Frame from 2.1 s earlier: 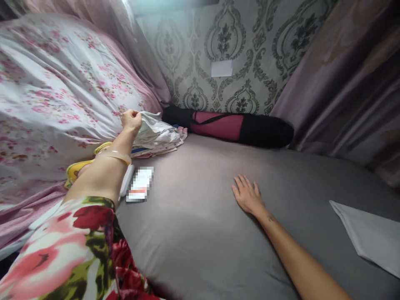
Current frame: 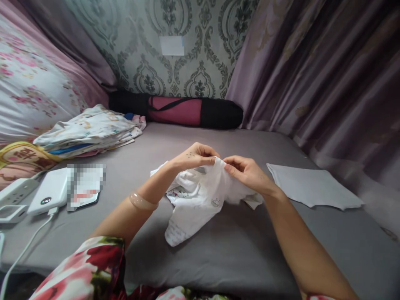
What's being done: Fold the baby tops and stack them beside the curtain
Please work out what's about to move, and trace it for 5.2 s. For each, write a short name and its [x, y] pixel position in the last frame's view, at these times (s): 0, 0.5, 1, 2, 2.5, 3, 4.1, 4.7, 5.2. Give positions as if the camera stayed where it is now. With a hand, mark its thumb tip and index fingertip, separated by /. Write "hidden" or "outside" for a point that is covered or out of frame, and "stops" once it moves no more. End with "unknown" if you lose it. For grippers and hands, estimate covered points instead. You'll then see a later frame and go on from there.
white baby top with bear print: [201, 193] [204, 191] [207, 190] [206, 165] [197, 134] [206, 142] [208, 132] [205, 146] [206, 151]
right hand: [223, 166]/[220, 166] [230, 166]/[225, 168] [243, 161]/[238, 162] [238, 130]/[231, 134] [235, 99]/[236, 105] [238, 99]/[239, 105] [247, 116]/[246, 119] [244, 118]/[245, 120] [244, 117]/[244, 117]

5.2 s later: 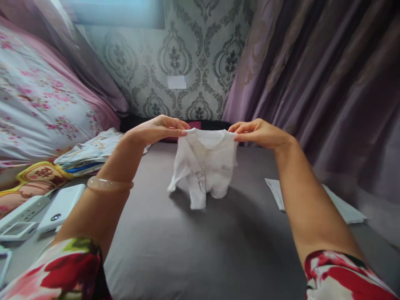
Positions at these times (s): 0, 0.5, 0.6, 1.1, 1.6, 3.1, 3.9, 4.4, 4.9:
white baby top with bear print: [205, 165] [209, 158] [205, 155] [216, 144] [209, 151] [201, 225] [200, 206] [202, 192] [201, 194]
left hand: [188, 129]/[184, 130] [188, 126]/[187, 129] [189, 127]/[186, 130] [192, 121]/[188, 124] [189, 116]/[184, 122] [180, 165]/[175, 171] [187, 167]/[184, 170] [189, 159]/[186, 162] [193, 159]/[190, 160]
right hand: [235, 137]/[235, 137] [244, 133]/[240, 135] [241, 135]/[239, 136] [241, 131]/[239, 134] [237, 124]/[237, 127] [231, 169]/[232, 175] [216, 171]/[219, 172] [217, 163]/[218, 163] [213, 161]/[213, 162]

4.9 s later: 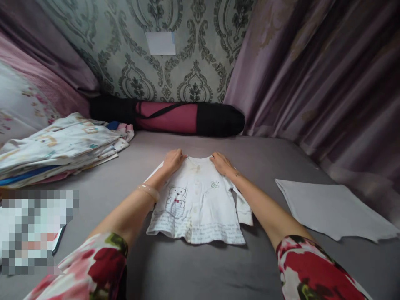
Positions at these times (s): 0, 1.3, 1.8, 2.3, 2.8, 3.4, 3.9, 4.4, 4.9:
white baby top with bear print: [197, 198] [194, 192] stops
left hand: [186, 156]/[182, 157] [223, 171]/[226, 169] [231, 176]/[228, 166] [231, 177]/[228, 167] [235, 180]/[230, 167] [235, 179]/[229, 166] [240, 190]/[235, 187] [234, 192]/[239, 191] [244, 189]/[245, 190]
right hand: [211, 158]/[211, 159] [254, 203]/[247, 194] [272, 193]/[265, 191] [247, 171]/[243, 171] [245, 168]/[245, 168] [271, 176]/[269, 175] [270, 178]/[269, 176] [272, 179]/[268, 178] [259, 194]/[259, 192]

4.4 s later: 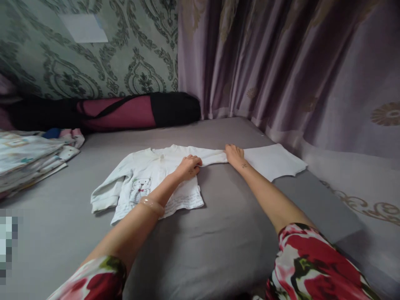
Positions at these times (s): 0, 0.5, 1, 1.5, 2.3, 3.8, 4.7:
left hand: [196, 168]/[201, 167] [204, 164]/[206, 165] [204, 164]/[210, 163] [206, 168]/[217, 166] [193, 156]/[198, 151] [104, 192]/[94, 198] [68, 187]/[83, 180]
right hand: [227, 150]/[225, 151] [217, 165]/[217, 163] [225, 164]/[220, 166] [213, 150]/[215, 151] [203, 155]/[200, 153] [134, 164]/[138, 154] [125, 167]/[134, 155]

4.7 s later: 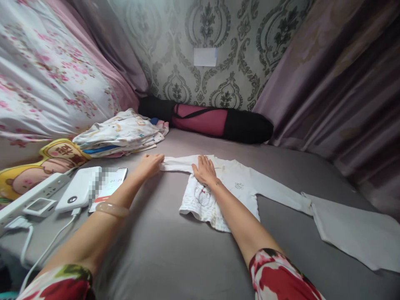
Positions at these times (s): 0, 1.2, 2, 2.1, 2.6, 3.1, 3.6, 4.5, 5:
left hand: [156, 164]/[163, 163] [161, 151]/[159, 151] [159, 152]/[155, 153] [160, 152]/[155, 154] [204, 160]/[205, 162] [211, 166]/[211, 158] [183, 194]/[179, 193] [186, 202]/[182, 197] [176, 203]/[179, 195]
right hand: [193, 165]/[200, 157] [199, 152]/[200, 152] [191, 160]/[194, 154] [190, 160]/[194, 153] [228, 168]/[232, 163] [227, 168]/[229, 161] [263, 209]/[261, 214] [261, 238]/[255, 218] [265, 238]/[256, 219]

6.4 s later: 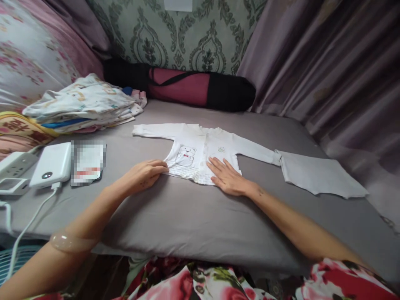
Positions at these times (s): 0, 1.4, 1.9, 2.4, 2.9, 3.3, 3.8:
left hand: [160, 173]/[170, 174] [199, 183]/[199, 184] [171, 160]/[170, 159] [167, 164]/[163, 170] [164, 169]/[158, 175] [152, 163]/[153, 165] [171, 146]/[171, 150]
right hand: [211, 179]/[206, 164] [206, 173]/[204, 177] [201, 184]/[198, 187] [177, 148]/[182, 138] [167, 158]/[174, 146] [156, 166]/[165, 154] [155, 180]/[168, 163]

